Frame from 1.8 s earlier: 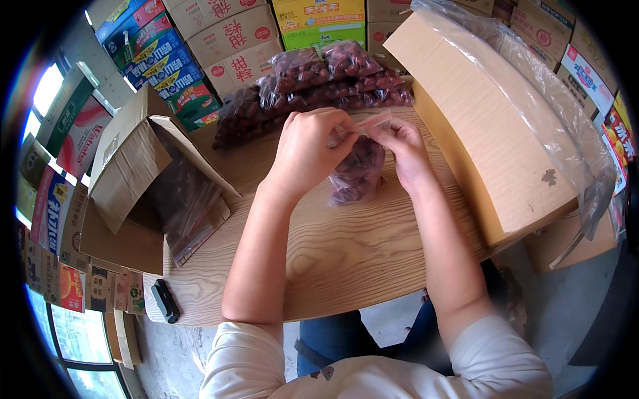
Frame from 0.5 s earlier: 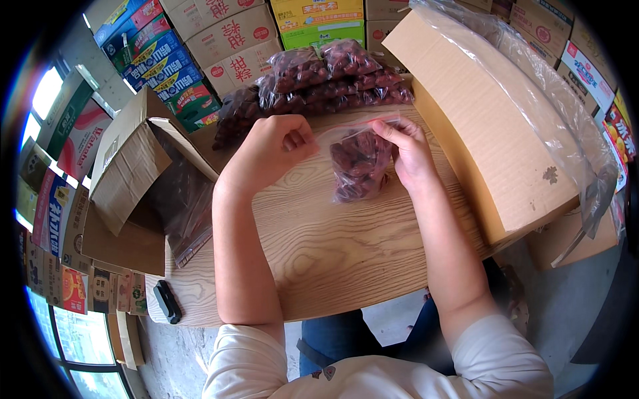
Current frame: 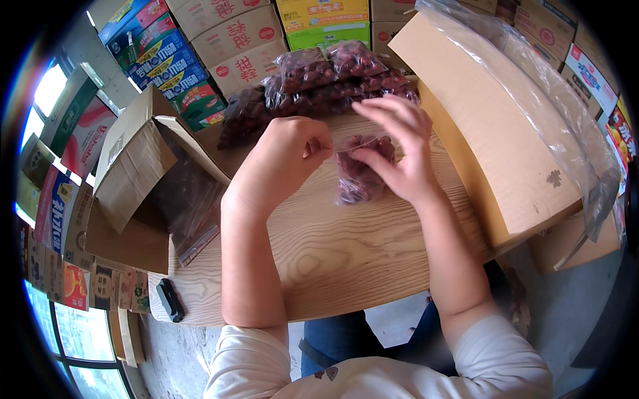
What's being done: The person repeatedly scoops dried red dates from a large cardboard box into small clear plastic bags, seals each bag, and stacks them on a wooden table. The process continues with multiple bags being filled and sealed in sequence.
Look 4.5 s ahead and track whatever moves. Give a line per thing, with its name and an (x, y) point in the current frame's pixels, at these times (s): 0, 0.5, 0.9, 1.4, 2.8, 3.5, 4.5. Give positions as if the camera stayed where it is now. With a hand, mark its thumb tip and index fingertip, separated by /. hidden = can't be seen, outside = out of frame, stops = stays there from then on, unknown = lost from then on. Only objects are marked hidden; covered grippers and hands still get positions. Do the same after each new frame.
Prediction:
left hand: (326, 153)/(323, 146) (332, 153)/(330, 148) (334, 153)/(330, 147) (333, 154)/(327, 147) (338, 147)/(334, 141) (345, 150)/(340, 142) (345, 145)/(342, 138)
right hand: (356, 147)/(363, 111) (353, 151)/(358, 149) (352, 151)/(358, 149) (352, 152)/(357, 149) (359, 146)/(368, 143) (358, 148)/(367, 142) (371, 140)/(375, 137)

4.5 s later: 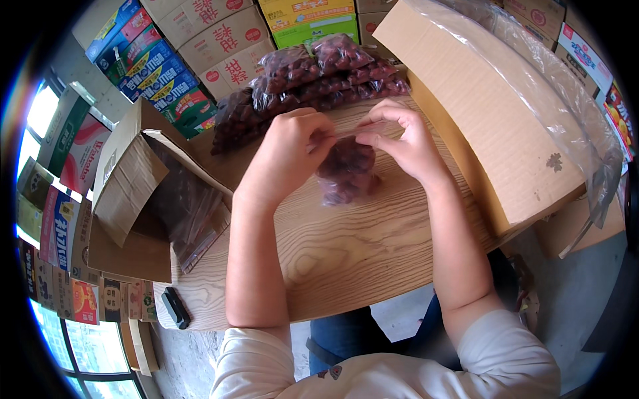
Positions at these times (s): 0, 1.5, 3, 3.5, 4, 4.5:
clear zip bag filled with red dates: (347, 170) (356, 120) (335, 119) (332, 102) (346, 122) (352, 134)
left hand: (332, 142)/(329, 135) (357, 119)/(331, 95) (327, 104)/(322, 99) (335, 120)/(327, 109) (348, 135)/(339, 113) (356, 134)/(346, 110)
right hand: (358, 134)/(363, 131) (365, 117)/(353, 103) (340, 154)/(341, 132) (344, 143)/(347, 123) (355, 130)/(356, 100) (362, 120)/(362, 114)

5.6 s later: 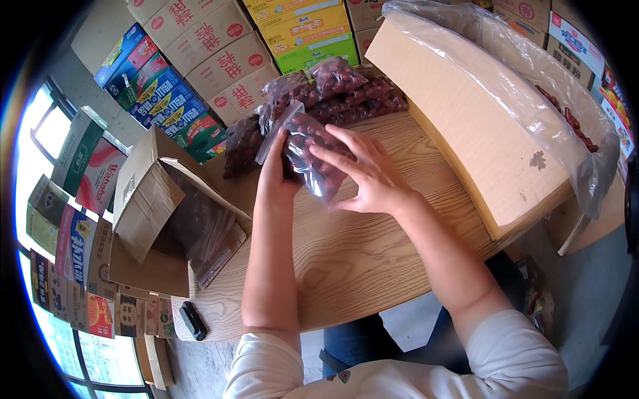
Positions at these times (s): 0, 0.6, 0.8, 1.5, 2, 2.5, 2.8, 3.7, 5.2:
clear zip bag filled with red dates: (310, 155) (319, 157) (319, 155) (259, 111) (261, 109) (249, 121) (250, 115) stops
empty clear zip bag: hidden hidden hidden hidden hidden hidden hidden (203, 275) (400, 343)
left hand: (284, 129)/(299, 126) (255, 128)/(279, 122) (120, 192)/(139, 149) (95, 322)/(75, 297) (100, 332)/(75, 309) (98, 332)/(79, 317) (104, 347)/(93, 341) (141, 382)/(122, 341) (333, 341)/(355, 316)
right hand: (335, 203)/(316, 149) (338, 184)/(324, 149) (338, 177)/(324, 142) (258, 120)/(246, 110) (258, 117)/(246, 109) (251, 138)/(233, 111) (230, 219)/(206, 207) (277, 305)/(251, 287) (441, 382)/(449, 373)

